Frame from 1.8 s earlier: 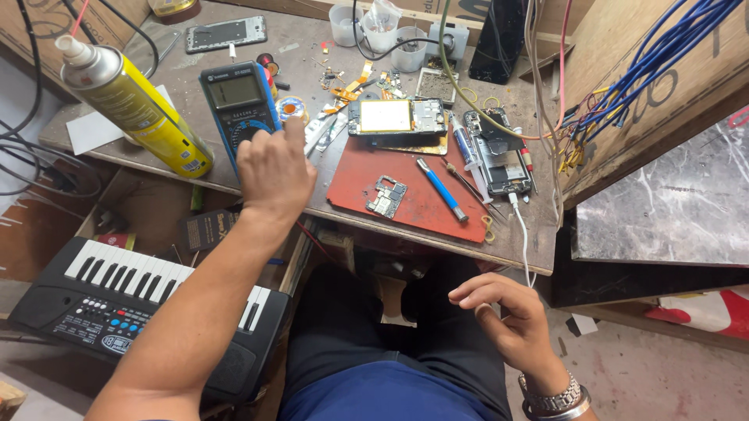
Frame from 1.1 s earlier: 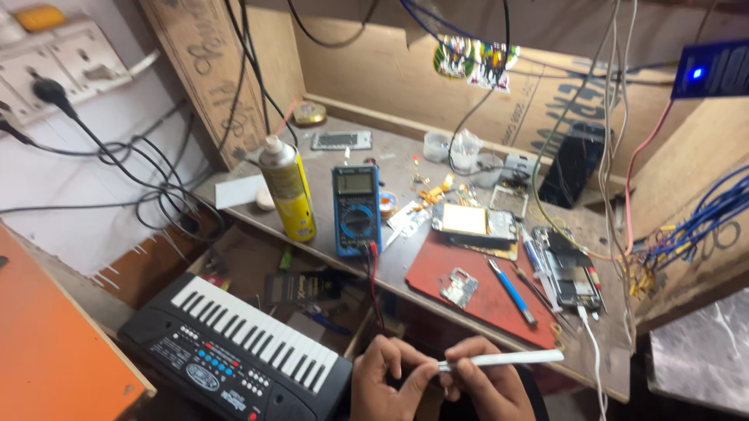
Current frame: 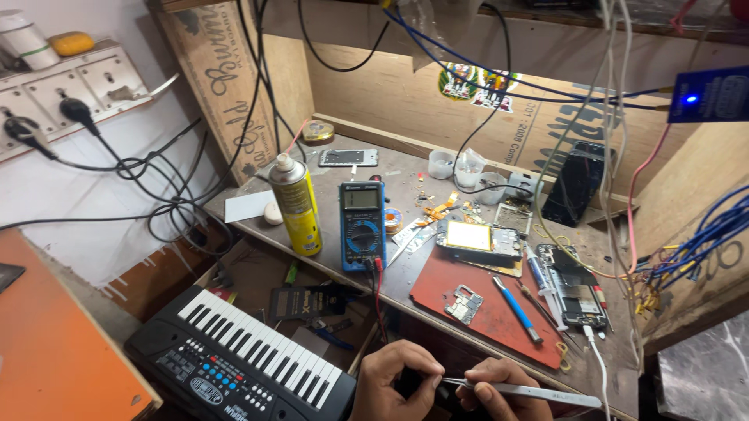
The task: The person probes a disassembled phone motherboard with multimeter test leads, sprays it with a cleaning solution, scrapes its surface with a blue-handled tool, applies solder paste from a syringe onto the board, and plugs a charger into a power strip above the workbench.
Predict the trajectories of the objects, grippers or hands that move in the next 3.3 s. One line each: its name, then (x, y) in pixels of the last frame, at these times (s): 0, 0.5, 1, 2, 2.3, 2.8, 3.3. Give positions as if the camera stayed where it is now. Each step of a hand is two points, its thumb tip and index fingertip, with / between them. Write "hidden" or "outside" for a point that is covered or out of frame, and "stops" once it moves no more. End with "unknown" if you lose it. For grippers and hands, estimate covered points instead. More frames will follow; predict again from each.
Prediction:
metal tweezers: (523, 392) (545, 352) (532, 350) (520, 336) (517, 329) (518, 327) (517, 334)
round black power plug with cord: (22, 130) (22, 130) (22, 130) (22, 130) (16, 130) (6, 129) (17, 128)
left hand: (436, 376)/(432, 372) (440, 182)/(434, 158) (448, 88)/(446, 46) (316, 54)/(307, 46) unknown
right hand: (481, 386)/(474, 377) (511, 322)/(510, 315) (502, 321)/(501, 316) (495, 309)/(500, 301) (500, 312)/(504, 308) (504, 315)/(511, 311) (499, 319)/(505, 314)

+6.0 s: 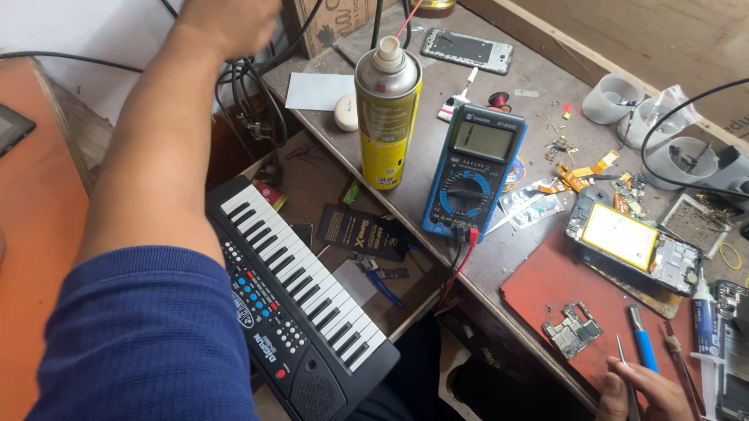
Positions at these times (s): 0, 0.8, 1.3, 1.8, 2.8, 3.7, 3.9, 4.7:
metal tweezers: (627, 380) (626, 388) (624, 388) (628, 398) (627, 392) (636, 375) (644, 382) (627, 398)
left hand: (285, 40)/(270, 29) (263, 39)/(260, 41) outside outside outside (263, 121)/(236, 102) (287, 125)/(275, 112) (169, 107)/(133, 120)

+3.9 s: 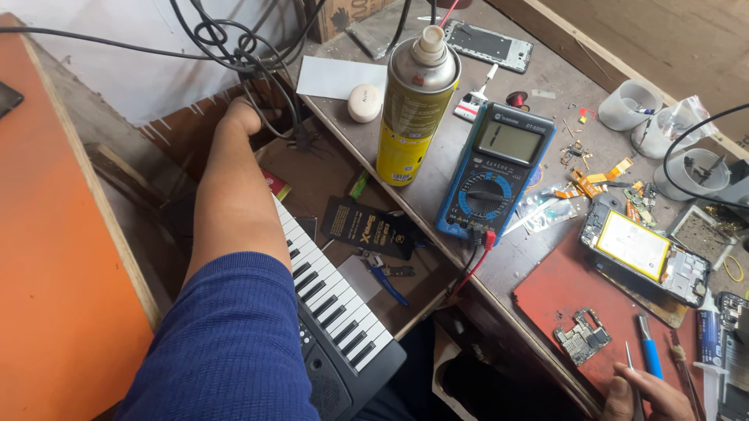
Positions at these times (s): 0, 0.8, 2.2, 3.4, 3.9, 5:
metal tweezers: (634, 384) (629, 403) (613, 335) outside outside outside
black two-pin plug with cord: hidden (161, 104) outside outside outside hidden
left hand: (290, 110)/(277, 95) (169, 84)/(129, 96) outside outside outside unknown
right hand: (618, 372)/(619, 368) (613, 362)/(619, 359) (597, 315)/(599, 317) outside outside (533, 399)/(539, 382)

